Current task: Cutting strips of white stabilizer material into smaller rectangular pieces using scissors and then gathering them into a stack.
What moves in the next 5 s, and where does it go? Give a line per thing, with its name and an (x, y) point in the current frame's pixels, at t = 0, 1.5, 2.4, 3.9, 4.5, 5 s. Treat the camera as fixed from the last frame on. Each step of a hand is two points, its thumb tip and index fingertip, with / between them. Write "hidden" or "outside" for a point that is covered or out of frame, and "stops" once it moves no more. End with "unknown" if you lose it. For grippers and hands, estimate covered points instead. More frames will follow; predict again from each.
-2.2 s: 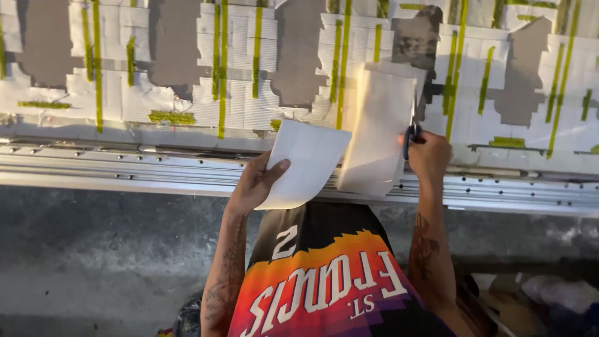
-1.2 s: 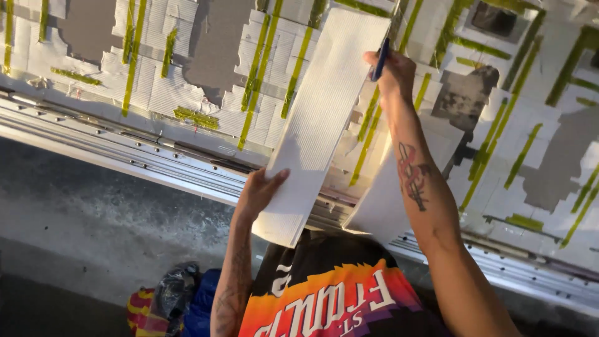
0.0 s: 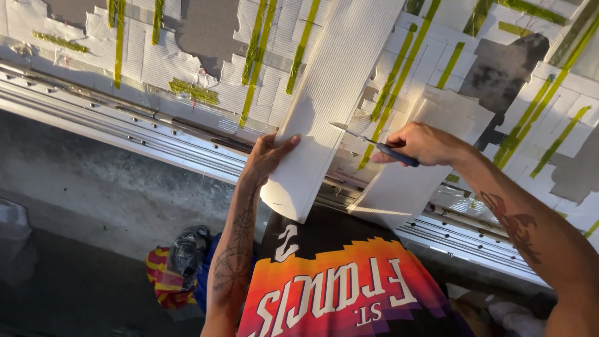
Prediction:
blue-handled scissors: (380, 147) (303, 249) (306, 260) (423, 205) (487, 181) (487, 203)
long white stabilizer strip: (328, 103) (256, 240) (266, 241) (330, 244) (333, 206) (392, 197)
left hand: (302, 136)/(300, 147) (255, 247)/(253, 246) (261, 222)/(259, 233) (352, 224)/(351, 223) (344, 163)/(337, 170) (421, 159)/(403, 163)
right hand: (373, 162)/(397, 167) (292, 265)/(310, 268) (280, 261)/(292, 258) (398, 188)/(402, 198) (463, 183)/(467, 206) (477, 212)/(477, 210)

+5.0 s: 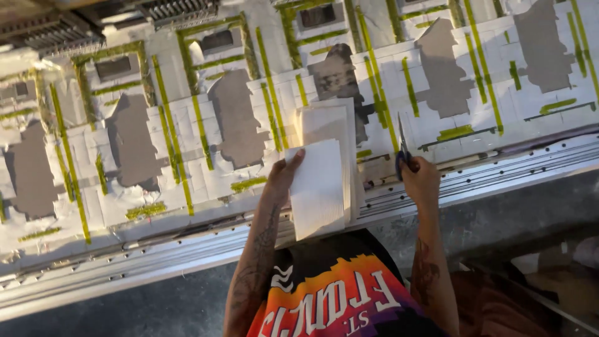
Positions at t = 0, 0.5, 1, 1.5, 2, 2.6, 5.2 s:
blue-handled scissors: (402, 154) (449, 196) outside outside outside outside hidden
stack of white stabilizer pieces: (329, 136) (335, 165) (475, 199) outside outside outside hidden
left hand: (307, 149)/(309, 163) (341, 154)/(332, 162) (486, 205)/(474, 203) outside outside outside outside
right hand: (400, 164)/(404, 164) (369, 177)/(367, 172) (512, 250)/(507, 244) outside outside outside unknown

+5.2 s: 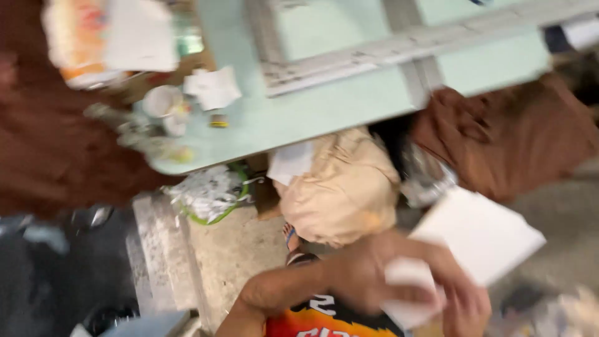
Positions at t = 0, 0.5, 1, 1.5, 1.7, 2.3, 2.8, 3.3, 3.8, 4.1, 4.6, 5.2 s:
left hand: (322, 104)/(320, 99) outside outside outside outside outside outside outside outside outside outside outside

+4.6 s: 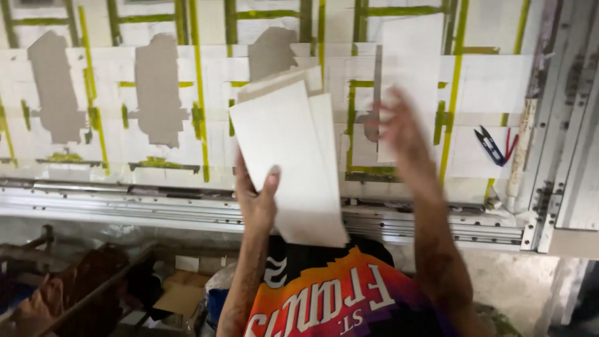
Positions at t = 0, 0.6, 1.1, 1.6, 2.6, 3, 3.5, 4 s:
stack of white stabilizer pieces: (288, 157) (237, 207) (299, 252) (307, 277) (326, 284) (379, 225) (249, 182) (333, 161)
left hand: (288, 171)/(247, 152) (205, 213)/(218, 190) (195, 288)/(218, 217) (243, 292)/(242, 262) (255, 327)/(260, 294) (282, 289)/(298, 278) (262, 210)/(251, 208) (294, 255)/(292, 240)
right hand: (373, 127)/(387, 96) (331, 303)/(331, 187) (371, 262)/(373, 217) (351, 297)/(354, 235) (383, 289)/(382, 268) (402, 235)/(434, 204) (382, 244)/(373, 207) (382, 176)/(380, 168)

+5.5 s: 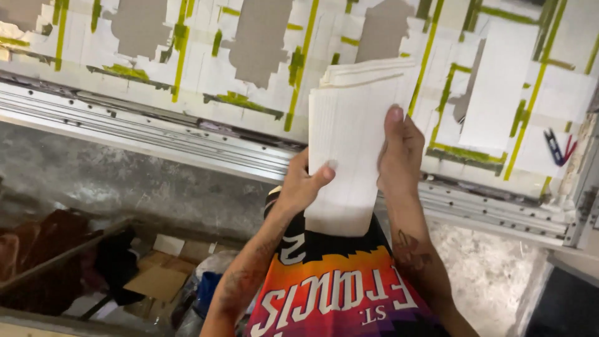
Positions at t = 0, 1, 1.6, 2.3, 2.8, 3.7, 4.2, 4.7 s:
stack of white stabilizer pieces: (354, 145) (308, 121) (249, 97) (300, 96) (275, 120) (279, 117) (284, 101) (251, 113)
white stabilizer sheet: hidden hidden (401, 71) (368, 80) (383, 61) stops
left hand: (345, 175)/(336, 165) (318, 146)/(311, 130) (258, 105)/(266, 93) (304, 96)/(309, 97) (266, 110)/(267, 117) (274, 108)/(273, 114) (281, 103)/(273, 87) (234, 118)/(192, 92)
right hand: (397, 114)/(380, 106) (330, 139)/(351, 133) (420, 101)/(441, 63) (402, 85)/(401, 85) (408, 60)/(413, 56) (402, 60)/(407, 53) (357, 77)/(358, 75) (313, 109)/(317, 99)

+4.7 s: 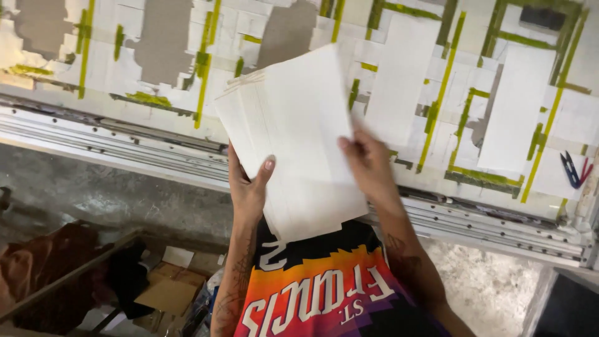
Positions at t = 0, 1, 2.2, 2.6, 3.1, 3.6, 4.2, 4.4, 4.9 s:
stack of white stabilizer pieces: (285, 150) (65, 155) (136, 98) (162, 101) (157, 108) (147, 99) (46, 126) outside outside
white stabilizer sheet: hidden (148, 134) (290, 62) (297, 63) (297, 58) (295, 63) stops
white stabilizer sheet: hidden hidden hidden hidden hidden hidden (137, 110) (88, 110) outside
left hand: (270, 156)/(226, 128) (64, 159)/(72, 153) (118, 92)/(133, 93) (144, 96)/(156, 99) (139, 103)/(153, 103) (140, 103)/(127, 79) (41, 139)/outside outside outside
right hand: (346, 145)/(350, 135) (169, 163)/(177, 132) (307, 61)/(310, 57) (316, 65)/(319, 59) (313, 58)/(317, 54) (220, 103)/(223, 100) (149, 118)/(155, 111) (105, 115)/(106, 108) outside

